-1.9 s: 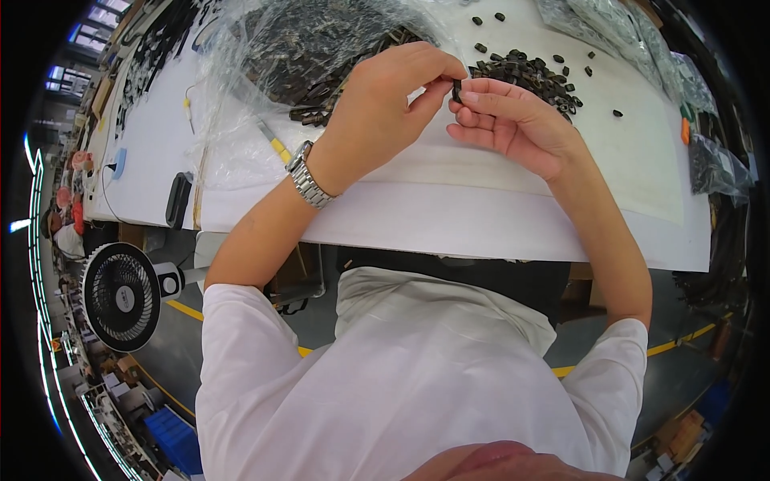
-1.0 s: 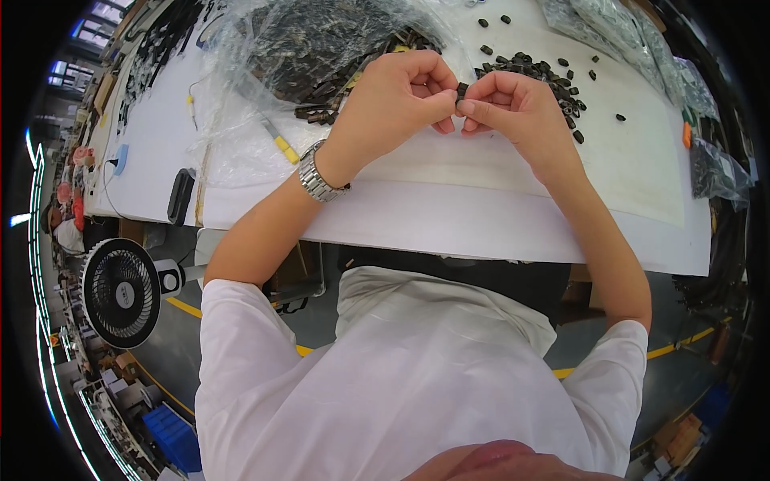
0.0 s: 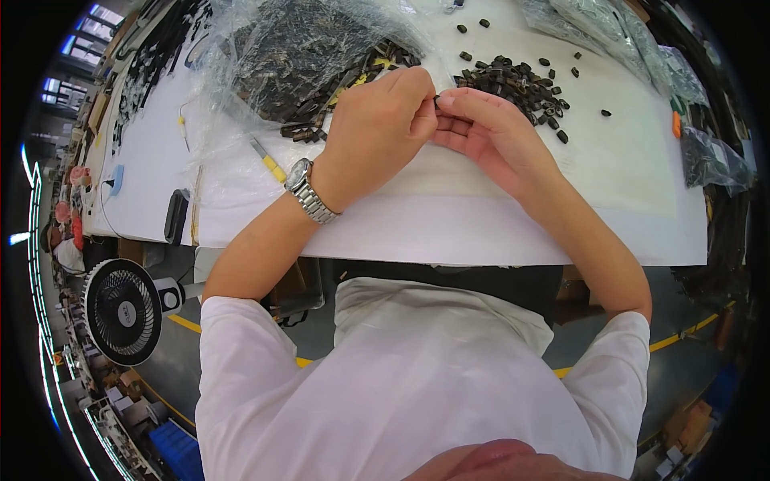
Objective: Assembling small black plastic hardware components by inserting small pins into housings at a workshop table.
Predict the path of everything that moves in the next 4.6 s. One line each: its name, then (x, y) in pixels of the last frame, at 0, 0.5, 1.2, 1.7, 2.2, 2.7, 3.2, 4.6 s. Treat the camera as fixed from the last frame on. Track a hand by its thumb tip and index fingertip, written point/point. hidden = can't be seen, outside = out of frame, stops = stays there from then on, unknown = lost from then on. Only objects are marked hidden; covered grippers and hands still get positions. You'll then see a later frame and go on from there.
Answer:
left hand: (428, 100)/(421, 99) (430, 120)/(432, 112) (436, 108)/(433, 106) (435, 93)/(453, 90) (426, 98)/(428, 84) (429, 96)/(426, 95) (431, 99)/(428, 92) (439, 94)/(436, 95)
right hand: (451, 93)/(436, 99) (450, 115)/(447, 115) (450, 108)/(454, 102) (465, 97)/(455, 84) (452, 100)/(443, 86) (448, 100)/(441, 97) (450, 98)/(441, 94) (452, 99)/(437, 104)

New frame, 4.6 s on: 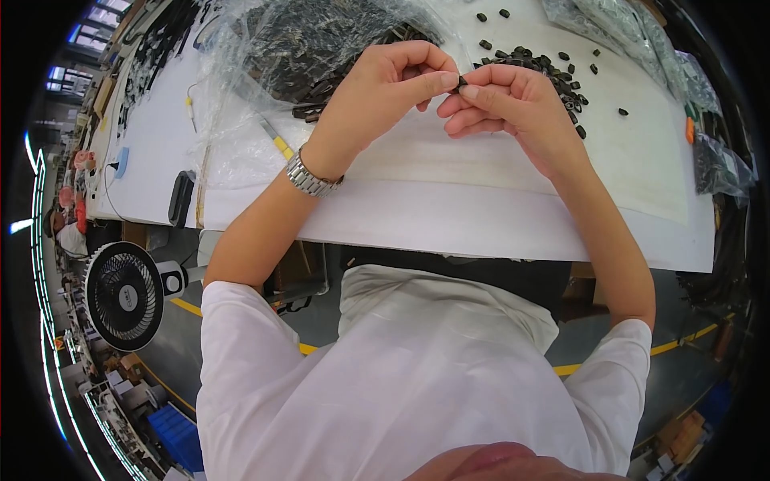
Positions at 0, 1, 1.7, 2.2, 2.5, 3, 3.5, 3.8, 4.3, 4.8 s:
small black plastic housing: hidden hidden hidden hidden hidden (413, 54) (463, 81) (466, 74) (461, 76) (453, 74)
left hand: (459, 80)/(455, 82) (457, 84)/(459, 75) (456, 85)/(459, 74) (418, 47)/(421, 43) (402, 50)/(411, 34) (408, 52)/(408, 46) (456, 80)/(467, 69) (460, 78)/(468, 68) (460, 85)/(471, 73) (450, 80)/(458, 68)
right hand: (472, 86)/(456, 91) (479, 75)/(464, 79) (480, 79)/(463, 87) (498, 71)/(488, 77) (521, 73)/(519, 55) (478, 92)/(476, 78) (481, 81)/(465, 84) (486, 75)/(468, 78) (484, 80)/(470, 81) (464, 88)/(460, 88)

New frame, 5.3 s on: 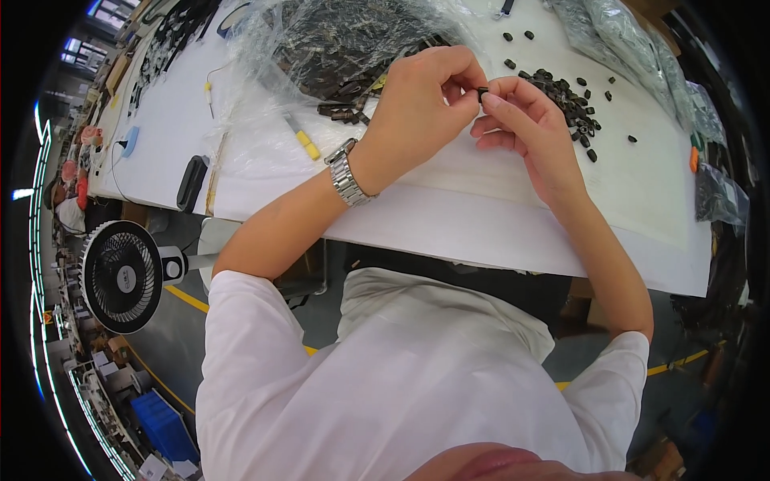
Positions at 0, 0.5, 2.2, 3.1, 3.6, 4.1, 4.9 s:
small black plastic housing: (482, 93) hidden (483, 121) (489, 93) (488, 100) (489, 94) (484, 95)
left hand: (472, 93)/(476, 85) (483, 96)/(506, 77) (476, 124)/(471, 119) (479, 99)/(482, 88) (480, 108)/(479, 100) (476, 97)/(474, 92) (475, 90)/(477, 88)
right hand: (492, 95)/(482, 97) (499, 94)/(487, 97) (492, 123)/(490, 119) (500, 104)/(492, 90) (496, 107)/(485, 94) (496, 105)/(487, 98) (492, 104)/(481, 97)

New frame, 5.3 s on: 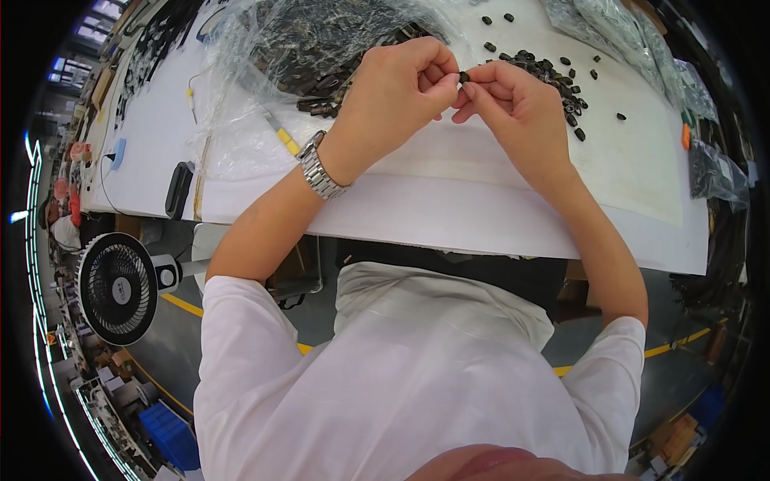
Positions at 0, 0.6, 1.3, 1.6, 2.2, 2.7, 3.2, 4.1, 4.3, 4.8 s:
small black plastic housing: (463, 77) (470, 61) (470, 84) (473, 80) (470, 85) hidden hidden hidden hidden hidden
small black plastic housing: hidden hidden hidden hidden hidden hidden (432, 50) (469, 102) (471, 105) (460, 78)
left hand: (449, 78)/(450, 73) (465, 69)/(465, 69) (468, 75)/(462, 79) (466, 78)/(463, 82) (462, 81)/(459, 79) (403, 42)/(398, 38) (426, 58)/(433, 45) (464, 95)/(465, 99) (467, 105)/(465, 108) (450, 81)/(441, 80)
right hand: (474, 88)/(465, 85) (484, 70)/(464, 71) (479, 89)/(465, 87) (481, 82)/(465, 84) (479, 84)/(461, 87) (518, 75)/(518, 81) (499, 87)/(495, 64) (480, 88)/(473, 86) (476, 91)/(469, 89) (467, 88)/(469, 94)

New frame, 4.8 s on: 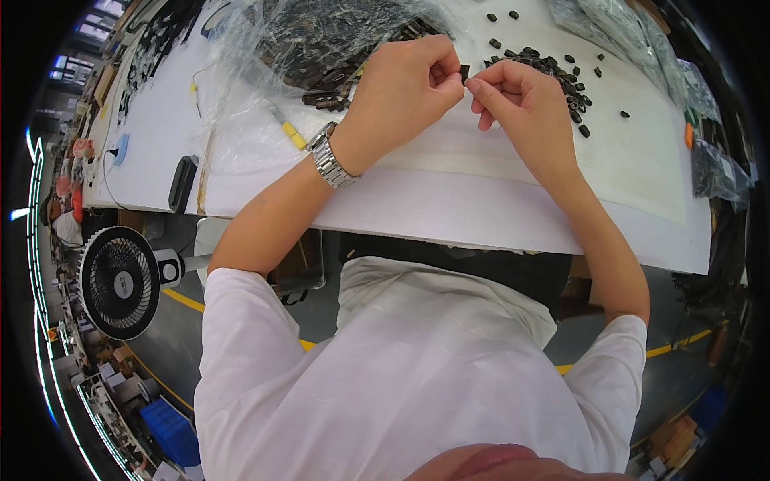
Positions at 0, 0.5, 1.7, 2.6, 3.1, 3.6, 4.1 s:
small black plastic housing: (464, 73) (472, 75) (466, 78) (469, 96) (481, 66) (472, 69) (467, 82)
left hand: (454, 77)/(445, 75) (459, 74)/(456, 71) (456, 76)/(449, 75) (467, 98)/(457, 96) (473, 64)/(481, 67) (464, 80)/(464, 71) (457, 84)/(455, 77)
right hand: (471, 84)/(473, 90) (486, 67)/(469, 71) (475, 78)/(464, 80) (473, 94)/(475, 94) (490, 68)/(491, 61) (484, 78)/(478, 66) (478, 86)/(466, 77)

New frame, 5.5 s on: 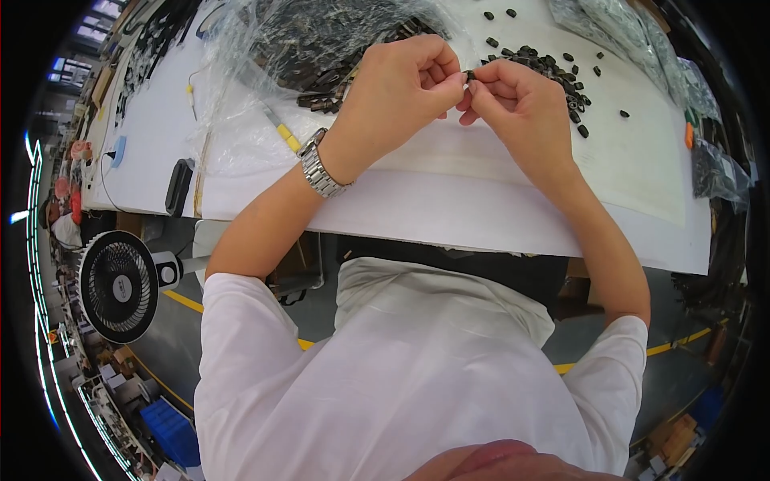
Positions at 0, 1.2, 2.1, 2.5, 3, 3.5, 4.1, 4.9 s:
small black plastic housing: (469, 76) (462, 69) (467, 59) (472, 77) (460, 60) (471, 64) hidden hidden
small black plastic housing: hidden hidden hidden hidden hidden hidden (391, 71) (454, 46)
left hand: (458, 81)/(451, 79) (454, 63)/(463, 66) (455, 63)/(455, 58) (455, 75)/(456, 72) (452, 66)/(453, 64) (461, 65)/(461, 70) (381, 67)/(394, 58) (451, 52)/(449, 41)
right hand: (474, 87)/(468, 86) (474, 75)/(454, 83) (480, 64)/(457, 77) (481, 66)/(456, 79) (472, 68)/(459, 64) (476, 75)/(472, 60) (479, 93)/(467, 72) (468, 53)/(452, 56)

